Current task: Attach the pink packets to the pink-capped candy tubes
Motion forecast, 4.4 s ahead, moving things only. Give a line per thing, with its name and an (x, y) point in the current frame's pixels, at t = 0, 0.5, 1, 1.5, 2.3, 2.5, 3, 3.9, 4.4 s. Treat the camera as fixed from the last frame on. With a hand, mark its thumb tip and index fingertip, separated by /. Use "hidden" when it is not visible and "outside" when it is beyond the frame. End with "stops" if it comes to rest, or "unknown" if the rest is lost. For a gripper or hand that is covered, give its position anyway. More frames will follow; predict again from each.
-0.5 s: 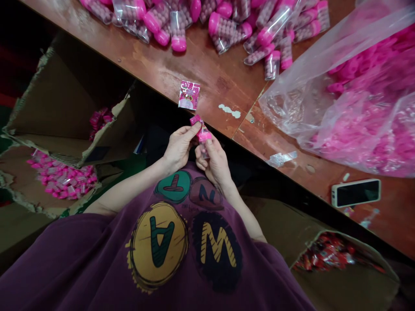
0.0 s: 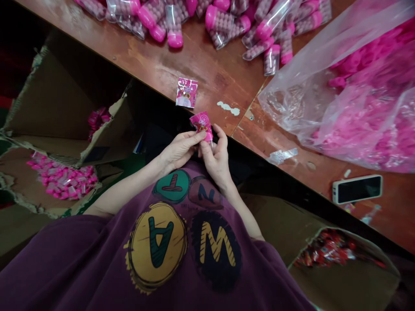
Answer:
pink printed packet: (200, 122) (193, 115) (196, 119) (195, 117) (191, 120) (193, 120) (193, 120) (194, 123) (195, 125)
left hand: (210, 130)/(207, 139) (205, 124)/(204, 132) (207, 123)/(207, 132) (206, 123)/(205, 131) (203, 124)/(202, 131) (203, 124)/(205, 133) (204, 126)/(202, 131) (205, 123)/(200, 136) (194, 116)/(191, 118)
right hand: (203, 140)/(212, 125) (202, 139)/(206, 125) (201, 142)/(208, 128) (201, 141)/(209, 127) (199, 143)/(206, 128) (202, 142)/(208, 127) (199, 144)/(206, 127) (200, 142)/(205, 130) (203, 141)/(203, 127)

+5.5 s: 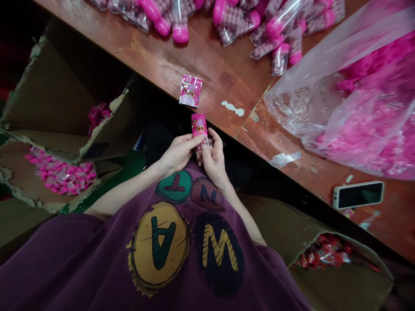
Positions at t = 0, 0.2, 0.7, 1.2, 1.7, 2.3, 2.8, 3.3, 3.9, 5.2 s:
pink-capped candy tube: (202, 143) (200, 142) (202, 142) (199, 140) (201, 139) (197, 135) (168, 101) hidden hidden hidden
pink printed packet: (199, 124) (196, 123) (195, 125) (196, 128) (199, 130) (193, 126) (160, 91) hidden hidden hidden
pink-capped candy tube: (180, 22) (180, 22) (180, 22) (180, 22) (180, 22) (180, 22) (180, 22) (183, 31) (240, 53) (245, 108)
pink printed packet: (191, 91) (191, 91) (191, 91) (191, 91) (191, 91) (191, 91) (191, 91) (191, 91) (202, 85) (221, 100)
left hand: (208, 133)/(207, 140) (202, 128)/(202, 136) (205, 128)/(205, 139) (205, 135)/(206, 138) (206, 133)/(205, 140) (202, 125)/(200, 135) (170, 86)/(176, 104) (111, 87)/(115, 85) (202, 102)/(212, 95) (227, 101)/(218, 111)
right hand: (202, 143)/(207, 128) (200, 143)/(204, 129) (201, 141)/(204, 128) (201, 143)/(205, 128) (203, 141)/(207, 127) (196, 143)/(200, 130) (169, 114)/(171, 98) (185, 18)/(177, 16) (232, 64)/(232, 60) (224, 103)/(235, 106)

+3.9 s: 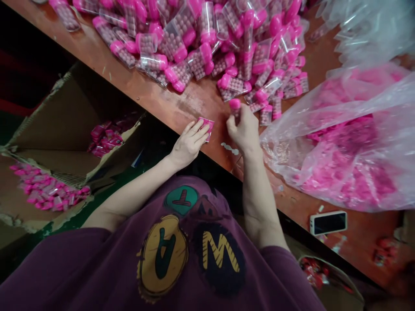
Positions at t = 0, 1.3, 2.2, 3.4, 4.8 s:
pink-capped candy tube: (236, 109) (240, 155) (241, 158) (239, 168) (242, 177)
pink printed packet: (206, 129) (220, 146) (222, 148) (217, 147) (228, 150)
left hand: (204, 142)/(213, 138) (226, 150)/(219, 155) (227, 151)/(219, 158) (222, 140)/(213, 151) (229, 144)/(220, 156)
right hand: (230, 116)/(229, 112) (224, 152)/(231, 151) (228, 153)/(231, 152) (243, 160)/(234, 161) (238, 177)/(240, 172)

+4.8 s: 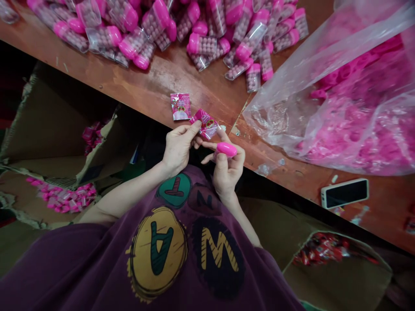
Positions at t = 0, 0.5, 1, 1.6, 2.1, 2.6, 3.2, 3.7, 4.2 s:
pink-capped candy tube: (224, 153) (220, 146) (211, 145) (210, 145) (207, 138) (205, 137) (214, 115) hidden hidden
pink printed packet: (206, 124) (204, 125) (204, 126) (204, 122) (200, 117) (200, 123) (213, 111) hidden hidden
left hand: (203, 116)/(199, 133) (202, 117)/(198, 133) (203, 117)/(199, 134) (215, 132)/(210, 138) (212, 124)/(209, 135) (212, 127)/(208, 138) (202, 124)/(204, 137) (185, 120)/(192, 108) (179, 106)/(186, 100)
right hand: (218, 153)/(221, 147) (223, 142)/(219, 138) (214, 143)/(216, 134) (209, 145)/(215, 131) (210, 146)/(214, 131) (207, 146)/(213, 131) (213, 120)/(215, 107) (219, 63)/(217, 53) (199, 58)/(200, 53)

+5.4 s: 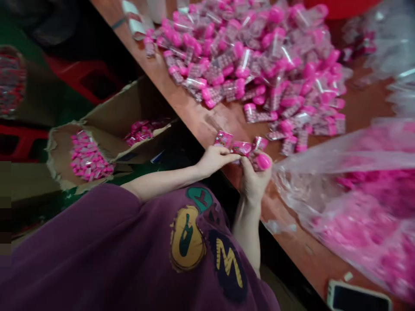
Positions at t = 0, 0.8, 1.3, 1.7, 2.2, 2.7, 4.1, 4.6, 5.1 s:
pink-capped candy tube: (261, 162) (262, 175) (248, 176) (255, 178) (236, 177) (237, 177) (242, 176) (240, 170) (239, 169)
pink printed packet: (241, 149) (238, 154) (241, 154) (240, 156) (240, 160) (242, 159) (244, 157) (239, 149) (241, 152)
left hand: (247, 156)/(236, 162) (241, 149)/(233, 156) (243, 152)/(236, 162) (241, 153)/(236, 161) (244, 157)/(238, 163) (244, 156)/(238, 163) (250, 166)/(244, 164) (248, 159)/(241, 165) (247, 164)/(242, 169)
right hand: (244, 156)/(254, 153) (265, 168)/(263, 168) (253, 170)/(251, 167) (258, 175)/(257, 171) (228, 178)/(234, 167) (229, 177)/(236, 166) (244, 176)/(251, 167) (238, 177)/(248, 166) (235, 177)/(247, 167)

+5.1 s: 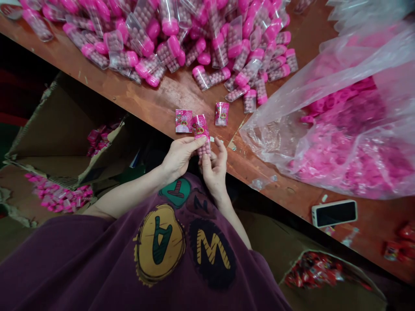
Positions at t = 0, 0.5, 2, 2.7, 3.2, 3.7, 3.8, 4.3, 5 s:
pink-capped candy tube: (204, 144) (206, 145) (210, 142) (215, 134) hidden hidden hidden (212, 125) (212, 125)
pink printed packet: (200, 125) (201, 125) (209, 135) (213, 129) hidden hidden hidden (211, 123) (211, 123)
pink-capped candy tube: (202, 78) (202, 78) (202, 78) (202, 78) (198, 73) (210, 116) (208, 123) (220, 140) (224, 146)
pink printed packet: (184, 121) (184, 121) (184, 121) (184, 121) (186, 120) (186, 118) (191, 121) (200, 140) (204, 149)
left hand: (209, 136)/(207, 142) (208, 134)/(207, 141) (214, 140)/(212, 151) (213, 129)/(215, 145) (189, 131)/(196, 120) (187, 131)/(193, 126) (193, 137)/(198, 132) (205, 143)/(199, 148) (208, 144)/(203, 152)
right hand: (203, 153)/(213, 138) (206, 151)/(212, 139) (208, 144)/(211, 134) (213, 139)/(217, 127) (196, 77)/(200, 73) (199, 112)/(205, 110) (199, 121)/(208, 120) (204, 141)/(213, 132) (209, 146)/(214, 140)

